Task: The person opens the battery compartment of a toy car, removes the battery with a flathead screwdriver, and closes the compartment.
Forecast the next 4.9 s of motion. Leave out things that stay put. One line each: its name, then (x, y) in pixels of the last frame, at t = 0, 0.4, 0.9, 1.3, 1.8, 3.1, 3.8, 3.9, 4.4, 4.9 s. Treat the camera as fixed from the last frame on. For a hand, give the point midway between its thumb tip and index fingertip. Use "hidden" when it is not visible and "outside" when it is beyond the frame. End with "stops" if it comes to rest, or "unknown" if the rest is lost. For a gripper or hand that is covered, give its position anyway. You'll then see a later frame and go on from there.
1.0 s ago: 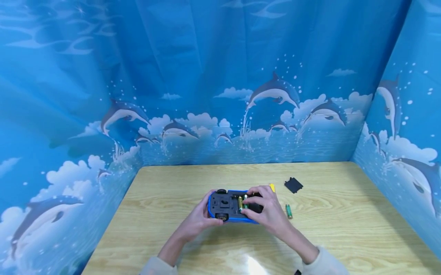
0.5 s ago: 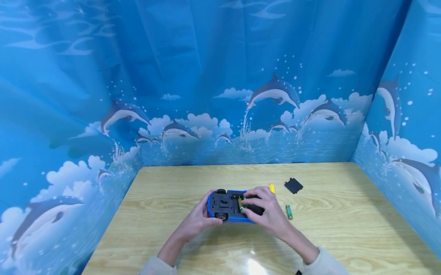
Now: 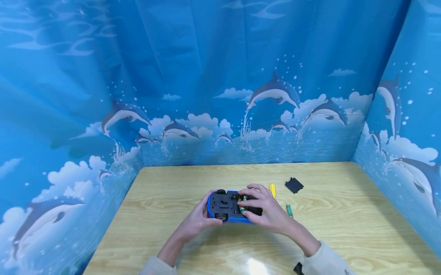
gold and green battery: (240, 204) (242, 203) (243, 204) (244, 204) (246, 203) (294, 190) (300, 201) (300, 204) (297, 209) (296, 209)
green battery: (245, 203) (246, 208) (247, 209) (249, 211) (250, 212) (242, 204) stops
right hand: (240, 209) (242, 201) (245, 197) (246, 197) (242, 199) (294, 182) (300, 196) (299, 199) (298, 205) (296, 207)

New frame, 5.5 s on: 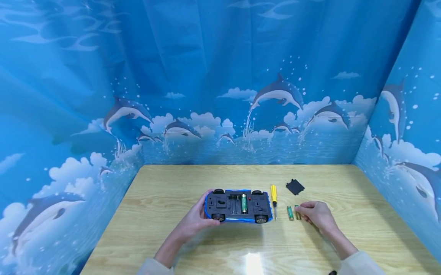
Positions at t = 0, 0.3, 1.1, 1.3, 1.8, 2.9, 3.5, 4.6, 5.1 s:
green battery: (244, 203) (244, 204) (246, 204) (246, 204) (247, 205) (248, 205) (250, 208) (255, 201) (286, 190)
right hand: (297, 209) (300, 207) (291, 191) (285, 189) (260, 190) (246, 200) (248, 203) (255, 199) (284, 185)

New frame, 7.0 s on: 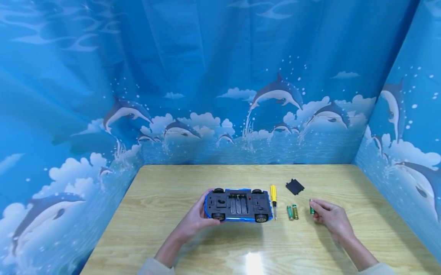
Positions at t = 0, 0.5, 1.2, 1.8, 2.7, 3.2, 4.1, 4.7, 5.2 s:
green battery: (311, 207) (307, 212) stops
right hand: (309, 203) (307, 208) (303, 210) (303, 211) (308, 195) (303, 184) (294, 184) stops

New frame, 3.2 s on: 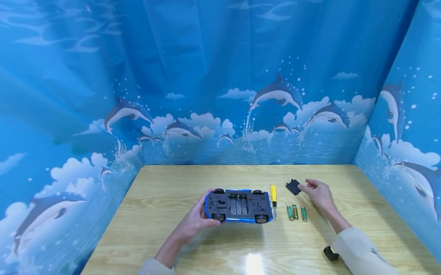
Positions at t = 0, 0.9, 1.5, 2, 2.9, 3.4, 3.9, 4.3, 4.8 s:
black battery cover: (294, 186) (294, 185) (294, 185) (295, 183) (278, 178) (260, 191) (251, 199) (247, 203) (246, 205)
right hand: (303, 184) (294, 184) (293, 185) (293, 183) (276, 178) (255, 190) (244, 199) (240, 202) (239, 204)

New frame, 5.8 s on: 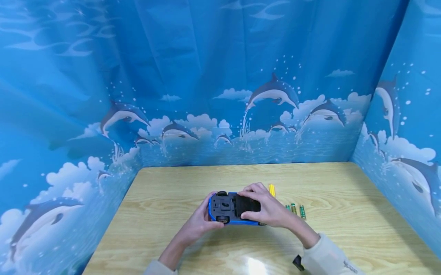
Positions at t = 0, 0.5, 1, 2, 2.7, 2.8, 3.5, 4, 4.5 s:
right hand: (238, 204) (238, 207) (240, 207) (237, 203) (241, 200) (244, 198) (270, 196) (271, 202) (268, 206)

